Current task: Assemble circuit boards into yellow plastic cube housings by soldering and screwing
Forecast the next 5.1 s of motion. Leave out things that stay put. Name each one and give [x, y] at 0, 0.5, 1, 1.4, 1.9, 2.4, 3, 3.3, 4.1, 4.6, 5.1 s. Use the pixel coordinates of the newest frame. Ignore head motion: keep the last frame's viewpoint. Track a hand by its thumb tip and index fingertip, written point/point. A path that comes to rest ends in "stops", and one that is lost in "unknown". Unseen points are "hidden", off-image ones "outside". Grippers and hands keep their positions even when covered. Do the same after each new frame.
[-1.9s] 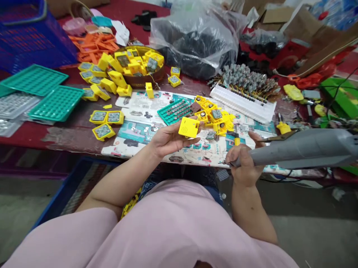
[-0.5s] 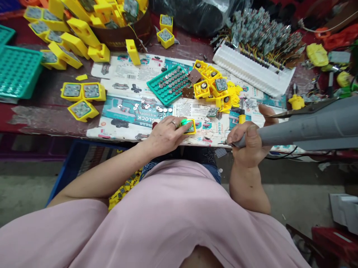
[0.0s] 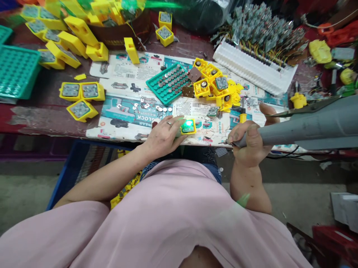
grey electric screwdriver: [305, 128] [300, 126] [297, 126] [294, 126] [295, 127] [290, 125] [291, 127] [291, 127] [303, 132] [304, 132] [300, 132]
left hand: [185, 136]/[188, 121] [185, 136]/[187, 119] [185, 136]/[187, 123] [185, 134]/[186, 125] [179, 137]/[187, 130] [180, 137]/[188, 133] [186, 141]/[195, 131] [186, 138]/[192, 131] [191, 137]/[191, 113] [190, 138]/[189, 113] [192, 140]/[190, 111]
right hand: [248, 127]/[259, 109] [247, 127]/[256, 115] [247, 125]/[263, 109] [245, 126]/[259, 106] [246, 123]/[258, 104] [248, 126]/[262, 107] [247, 127]/[266, 107] [246, 129]/[265, 108] [250, 129]/[264, 110] [249, 129]/[264, 110] [248, 130]/[268, 111]

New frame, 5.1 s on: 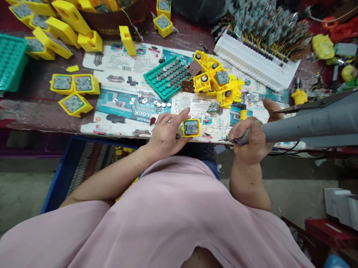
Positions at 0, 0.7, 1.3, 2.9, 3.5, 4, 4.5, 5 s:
yellow cube housing with circuit board: [192, 127] [192, 119] [185, 124] [189, 124] [188, 124] [192, 125] [196, 129] [197, 148]
grey electric screwdriver: [307, 127] [311, 124] [294, 127] [316, 129] [320, 117] outside stops
left hand: [192, 136]/[190, 106] [195, 134]/[195, 104] [192, 136]/[187, 100] [191, 134]/[183, 100] [190, 135]/[186, 104] [188, 129]/[185, 103] [191, 125]/[198, 127] [193, 150]/[201, 139]
right hand: [251, 125]/[273, 105] [252, 123]/[266, 106] [253, 124]/[270, 102] [308, 119]/[305, 113] [296, 124]/[343, 107] [231, 138]/[235, 131] [199, 144]/[204, 124] [194, 158]/[201, 142]

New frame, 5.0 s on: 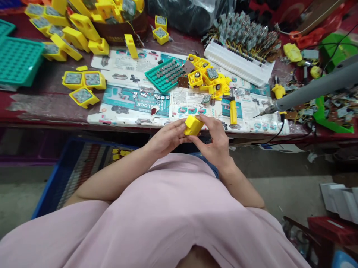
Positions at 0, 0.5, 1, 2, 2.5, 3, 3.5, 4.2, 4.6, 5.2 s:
yellow cube housing with circuit board: [193, 126] [189, 143] [186, 142] [193, 131] [196, 141] [198, 149] [196, 146] [184, 113] [186, 117] [186, 116]
yellow soldering gun: [279, 95] [279, 95] [279, 95] [279, 95] [279, 95] [279, 95] [279, 95] [279, 95] [296, 102] [333, 119]
left hand: [190, 125]/[196, 121] [189, 154]/[186, 115] [185, 149]/[181, 131] [191, 137]/[184, 120] [195, 146]/[192, 122] [199, 156]/[195, 127] [194, 150]/[194, 132] [187, 120]/[184, 107] [184, 124]/[186, 105] [185, 123]/[187, 112]
right hand: [191, 137]/[196, 116] [194, 152]/[191, 144] [190, 151]/[195, 139] [195, 136]/[192, 117] [196, 150]/[199, 132] [199, 151]/[198, 144] [196, 149]/[195, 143] [313, 124]/[301, 120] unknown

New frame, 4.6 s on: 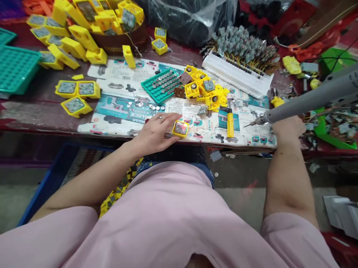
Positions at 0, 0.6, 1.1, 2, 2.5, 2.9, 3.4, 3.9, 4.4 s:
yellow soldering gun: [299, 122] [333, 137] [227, 102] [233, 102] [261, 137] [244, 146] [224, 157] [220, 158] [221, 159]
left hand: [178, 137]/[182, 117] [180, 135]/[183, 123] [207, 106]/[222, 100] [209, 109]/[222, 103] [177, 132]/[179, 115] [174, 133]/[176, 118] [173, 135]/[175, 119] [173, 135]/[178, 119] [173, 136]/[178, 121]

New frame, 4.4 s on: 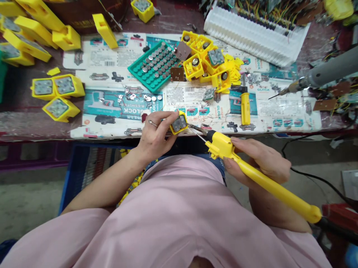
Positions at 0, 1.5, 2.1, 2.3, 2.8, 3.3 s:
yellow soldering gun: [241, 162] [233, 171] [240, 170] stops
right hand: [226, 154]/[229, 139] [217, 165]/[216, 157] [221, 157]/[224, 144] [222, 156]/[225, 145] [222, 157]/[225, 146] [223, 158]/[226, 149]

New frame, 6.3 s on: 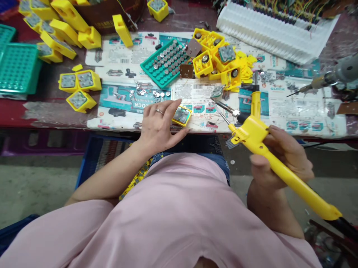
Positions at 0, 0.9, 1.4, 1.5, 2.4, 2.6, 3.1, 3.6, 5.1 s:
yellow cube housing with circuit board: [181, 115] [202, 126] [201, 119] [203, 118] [202, 119] [199, 117] [202, 126] [197, 137] [195, 141]
yellow soldering gun: [266, 151] [244, 133] [233, 137] [228, 138] [227, 142] [228, 144] [233, 138] [227, 144] [230, 143]
left hand: [186, 129]/[181, 101] [198, 129]/[203, 115] [202, 127]/[196, 105] [204, 128]/[196, 104] [209, 132]/[191, 98] [205, 132]/[190, 93] [205, 139]/[198, 102] [192, 145]/[204, 106] [196, 150]/[201, 108]
right hand: [242, 157]/[267, 128] [214, 132]/[224, 117] [205, 137]/[218, 126] [204, 135]/[213, 125] [206, 136]/[216, 129] [205, 138]/[214, 131] [205, 136]/[217, 123] [205, 145]/[209, 134] [198, 153]/[212, 130]

